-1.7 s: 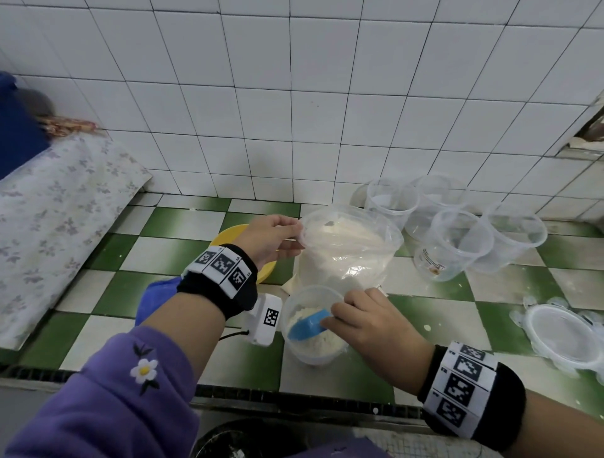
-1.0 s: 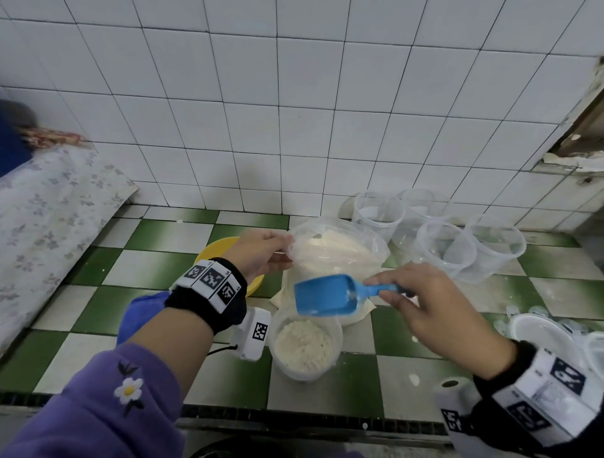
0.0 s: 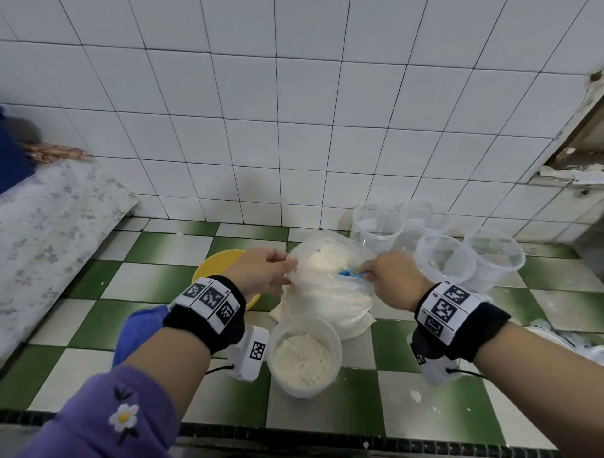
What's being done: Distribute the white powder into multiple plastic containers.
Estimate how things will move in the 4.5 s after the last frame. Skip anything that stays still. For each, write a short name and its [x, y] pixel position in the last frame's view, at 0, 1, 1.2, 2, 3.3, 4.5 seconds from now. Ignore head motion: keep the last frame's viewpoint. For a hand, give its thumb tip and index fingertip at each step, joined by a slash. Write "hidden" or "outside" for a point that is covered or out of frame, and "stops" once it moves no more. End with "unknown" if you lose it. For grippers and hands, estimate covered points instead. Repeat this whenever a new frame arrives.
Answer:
blue plastic scoop: [346, 274] [356, 262] [356, 256] [322, 334] [370, 251] [339, 275]
right hand: [365, 273]/[354, 275] [395, 256]/[384, 260] [398, 249]/[385, 247] [350, 336]/[334, 329] [413, 257]/[398, 250] [358, 278]/[348, 284]

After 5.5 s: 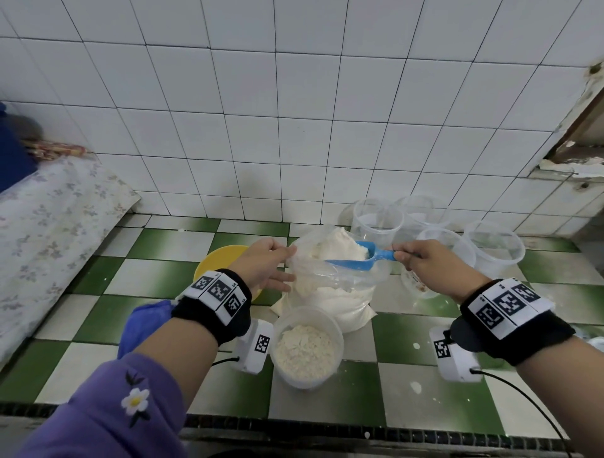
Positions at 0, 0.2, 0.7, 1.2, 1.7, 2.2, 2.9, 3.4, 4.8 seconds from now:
blue plastic scoop: [359, 258] [362, 252] [340, 318] [312, 326] [308, 329] [315, 349] [365, 245] [348, 256] [357, 253]
left hand: [296, 249]/[290, 258] [296, 250]/[290, 259] [295, 249]/[286, 257] [294, 251]/[284, 259] [295, 251]/[287, 258] [295, 252]/[286, 259] [299, 243]/[299, 252] [300, 239]/[304, 250] [302, 241]/[295, 250]
right hand: [398, 255]/[384, 256] [405, 248]/[388, 246] [381, 304]/[362, 306] [360, 330]/[338, 324] [358, 332]/[332, 325] [369, 350]/[338, 345] [411, 255]/[398, 242] [381, 271]/[366, 252] [391, 252]/[379, 256]

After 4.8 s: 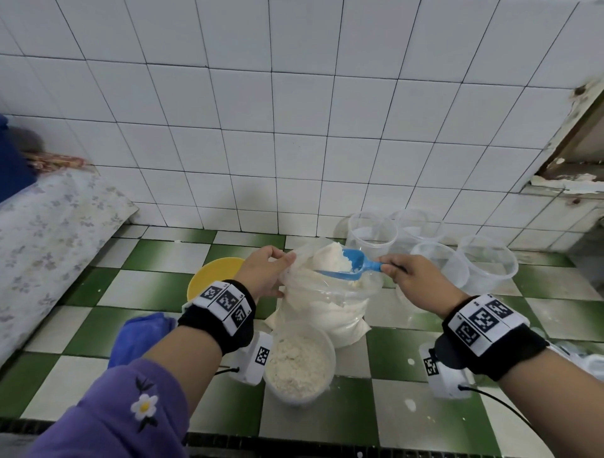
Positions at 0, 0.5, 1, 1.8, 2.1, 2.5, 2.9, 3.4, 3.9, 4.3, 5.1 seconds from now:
blue plastic scoop: [350, 267] [348, 290] [310, 336] [299, 357] [310, 361] [307, 369] [303, 370] [309, 347] [327, 326] [358, 260] [346, 282]
left hand: [295, 255]/[288, 263] [292, 261]/[290, 266] [291, 264]/[292, 267] [291, 265]/[292, 269] [291, 266]/[292, 270] [292, 266]/[292, 270] [292, 267]/[293, 270] [292, 267]/[293, 271] [293, 266]/[293, 270] [292, 267]/[293, 272] [294, 254]/[291, 261]
right hand: [384, 267]/[372, 271] [390, 287]/[373, 288] [361, 345]/[332, 336] [356, 358]/[327, 353] [356, 348]/[337, 352] [357, 358]/[333, 359] [347, 352]/[331, 364] [361, 346]/[335, 339] [383, 335]/[354, 319] [400, 273]/[388, 259] [325, 357]/[323, 364]

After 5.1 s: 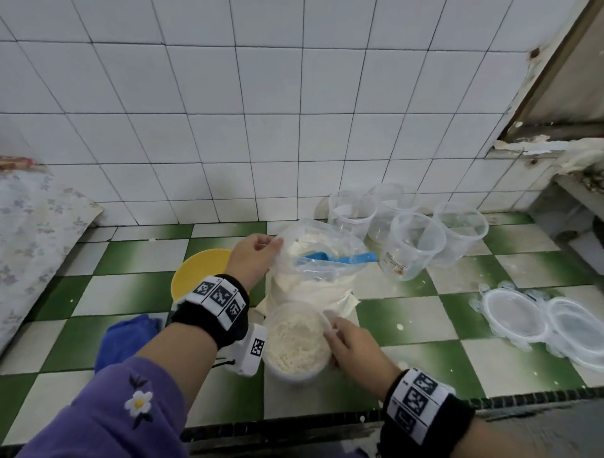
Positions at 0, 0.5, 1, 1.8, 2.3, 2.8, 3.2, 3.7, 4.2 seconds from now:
blue plastic scoop: [332, 259] [332, 259] [332, 259] [332, 259] [332, 259] [332, 259] [332, 259] [323, 260] [325, 246]
clear plastic container: [297, 343] [424, 330] [471, 301] [490, 286] stops
clear plastic container: [412, 246] [412, 246] [412, 246] [415, 243] [417, 262] [353, 357] [298, 353] stops
left hand: [280, 237]/[277, 244] [279, 230]/[276, 227] [407, 298]/[412, 292] [372, 285]/[377, 294] [371, 289]/[372, 296] [302, 307]/[306, 323] [244, 275]/[255, 294] [295, 255]/[284, 270] [289, 274]/[281, 285]
right hand: [321, 332]/[320, 340] [462, 331]/[456, 346] [511, 314]/[498, 319] [427, 253]/[424, 252] [454, 278]/[445, 265] [391, 344]/[370, 331] [324, 344]/[316, 334] [348, 252]/[354, 242] [362, 235]/[348, 233]

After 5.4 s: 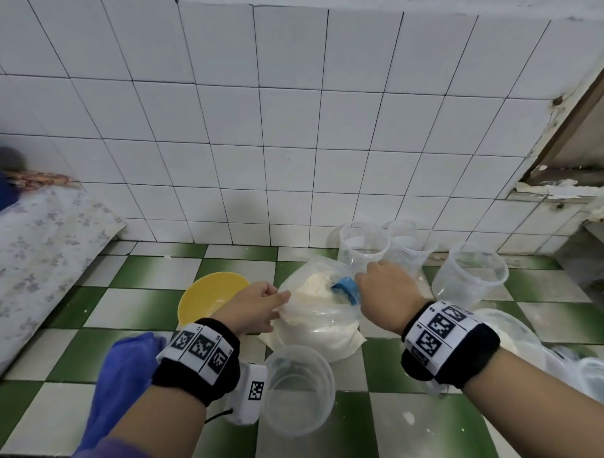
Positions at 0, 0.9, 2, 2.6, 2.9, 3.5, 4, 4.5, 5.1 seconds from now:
blue plastic scoop: [346, 288] [333, 293] [347, 282] [325, 365] [316, 372] [300, 376] [354, 286] [341, 284] [327, 292]
left hand: [290, 292]/[280, 303] [286, 283]/[278, 297] [275, 287]/[276, 301] [276, 295]/[274, 305] [276, 300]/[274, 310] [276, 299]/[275, 307] [283, 284]/[280, 297] [285, 277]/[283, 287] [277, 276]/[276, 287]
right hand: [365, 289]/[362, 291] [361, 295]/[361, 309] [385, 272]/[379, 281] [367, 347]/[364, 361] [342, 370]/[331, 373] [358, 385]/[330, 373] [402, 290]/[389, 293] [365, 290]/[356, 289] [350, 297]/[340, 300]

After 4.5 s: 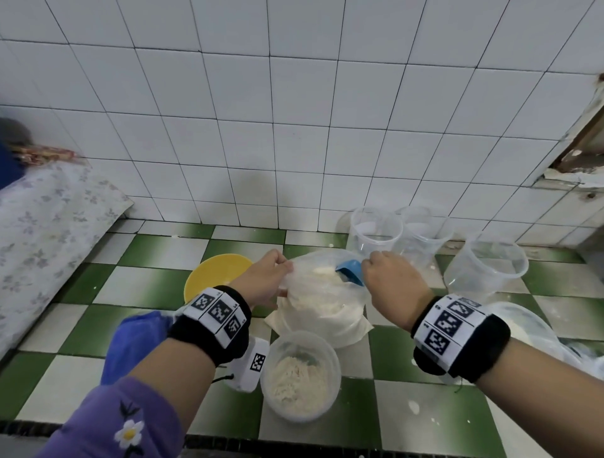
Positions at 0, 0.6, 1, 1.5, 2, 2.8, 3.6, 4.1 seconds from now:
blue plastic scoop: [350, 271] [335, 278] [333, 283] [350, 276] [354, 268] [311, 356] [343, 317] [359, 284]
left hand: [292, 262]/[290, 272] [284, 261]/[283, 272] [288, 264]/[285, 276] [286, 268]/[280, 278] [287, 278]/[282, 283] [287, 285]/[283, 287] [288, 284]/[284, 297] [291, 296]/[301, 309]
right hand: [376, 279]/[366, 277] [359, 285]/[348, 288] [358, 279]/[361, 297] [381, 277]/[380, 294] [396, 262]/[393, 274] [351, 368]/[339, 375] [401, 318]/[390, 335] [383, 276]/[371, 279]

